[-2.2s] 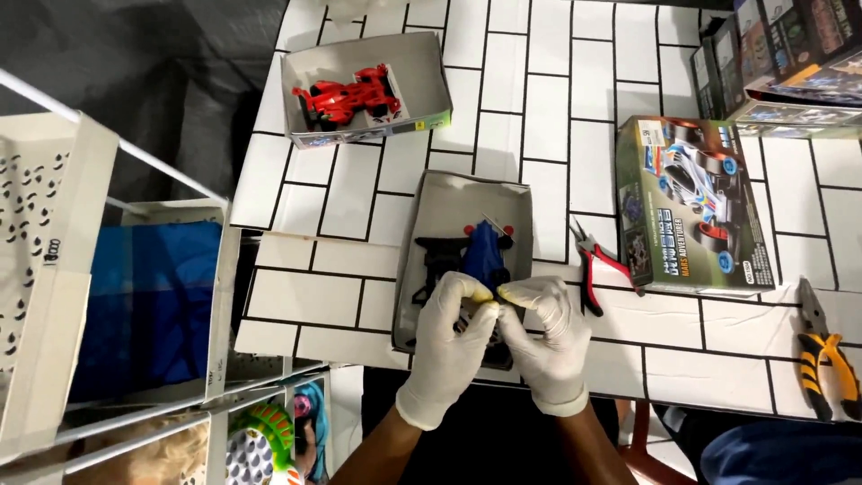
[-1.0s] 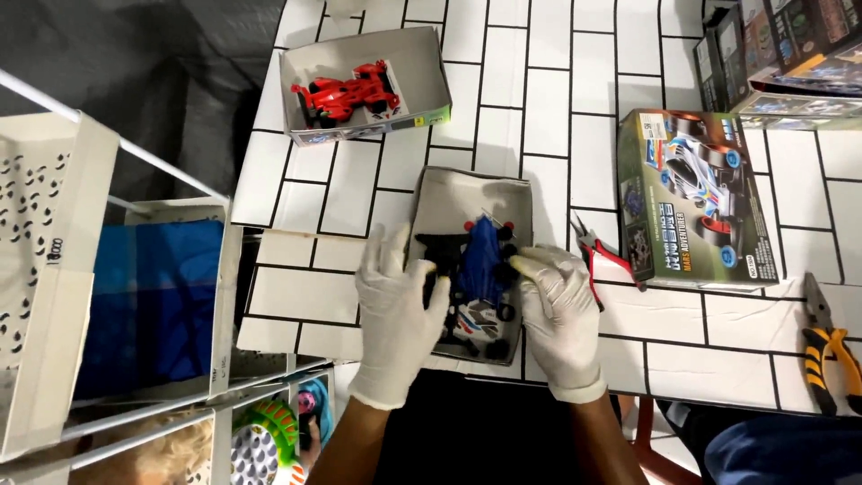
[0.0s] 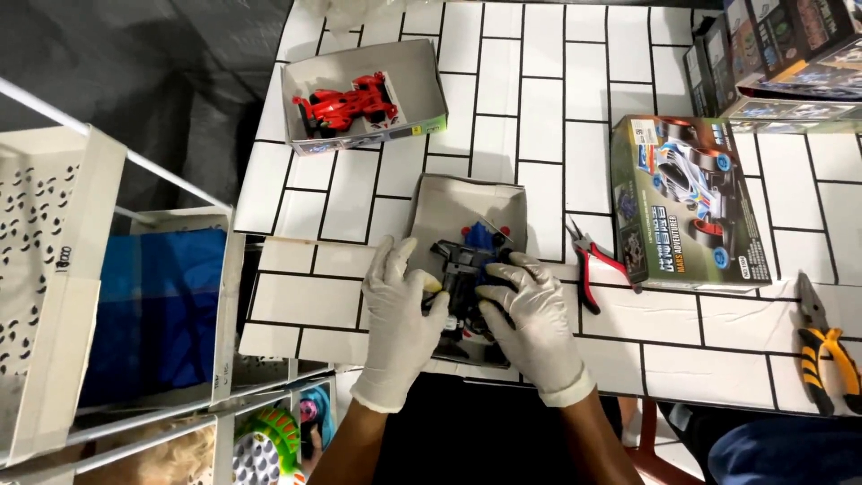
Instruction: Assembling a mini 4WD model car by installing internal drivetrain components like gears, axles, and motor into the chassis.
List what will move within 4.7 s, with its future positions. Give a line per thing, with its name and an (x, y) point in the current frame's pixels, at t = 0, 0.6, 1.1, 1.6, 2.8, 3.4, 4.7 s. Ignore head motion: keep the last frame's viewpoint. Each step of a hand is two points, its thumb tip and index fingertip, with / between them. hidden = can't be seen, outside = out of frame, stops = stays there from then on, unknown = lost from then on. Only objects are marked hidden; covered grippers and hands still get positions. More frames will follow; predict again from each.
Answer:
black plastic car chassis: (459, 279) (445, 266) (432, 285) (426, 289) (427, 273) (422, 263) (422, 263)
small silver motor: hidden (447, 305) hidden hidden (494, 287) (480, 313) (454, 316)
left hand: (446, 299)/(430, 293) (431, 284)/(422, 284) (447, 281)/(447, 268) (443, 280)/(438, 271) (414, 256)/(407, 264) (492, 338)/(479, 296) (463, 329)/(469, 320)
right hand: (480, 305)/(478, 295) (470, 312)/(479, 284) (463, 311)/(471, 276) (457, 307)/(468, 276) (493, 300)/(504, 275) (485, 321)/(493, 305) (546, 287)/(558, 266)

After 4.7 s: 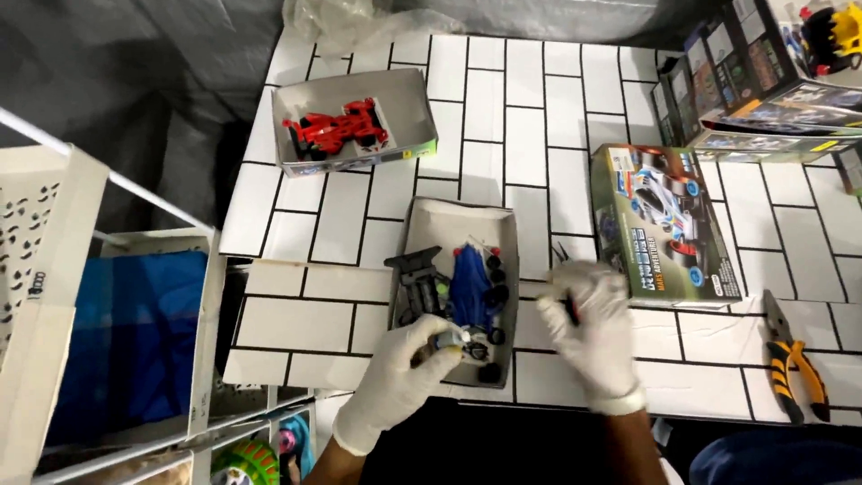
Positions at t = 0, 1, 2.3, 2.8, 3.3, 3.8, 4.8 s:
small silver motor: (450, 338) (460, 312) (459, 332) (452, 334) (455, 334) (450, 337) (464, 330)
red-handled needle-nose pliers: (570, 290) (568, 318) (504, 347) (498, 344) (503, 351) (497, 359) (506, 361)
left hand: (459, 351)/(465, 342) (457, 319)/(477, 317) (470, 338)/(476, 325) (465, 328)/(474, 333) (473, 337)/(481, 331) (464, 328)/(465, 344) (480, 323)/(490, 331)
right hand: (538, 308)/(547, 287) (560, 329)/(557, 304) (505, 359)/(493, 328) (481, 377)/(488, 327) (498, 373)/(488, 339) (489, 381)/(484, 343) (494, 389)/(486, 347)

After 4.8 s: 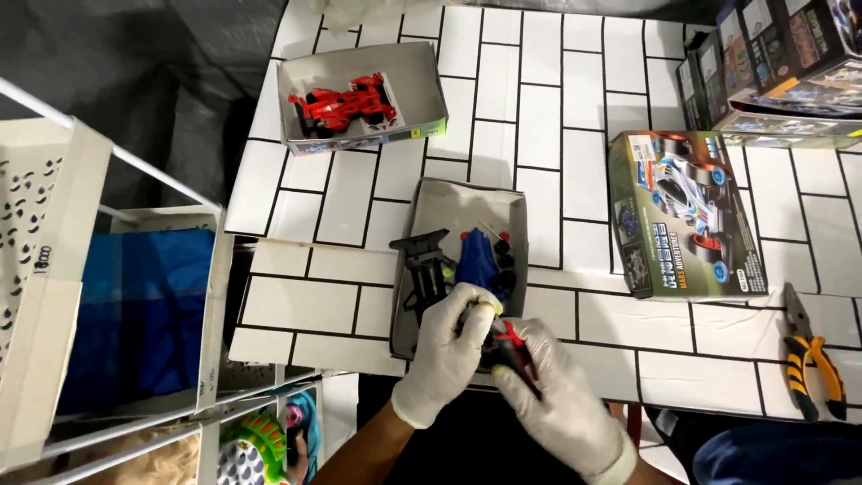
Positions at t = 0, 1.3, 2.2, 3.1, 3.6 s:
red-handled needle-nose pliers: (512, 344) (551, 350) (725, 355) (599, 292) (620, 320)
left hand: (486, 305)/(496, 313) (501, 333)/(500, 336) (480, 377)/(500, 389) (465, 273)/(448, 269) (509, 359)/(516, 363)
right hand: (498, 372)/(492, 329) (550, 372)/(531, 329) (740, 385)/(674, 365) (602, 306)/(592, 266) (637, 344)/(605, 296)

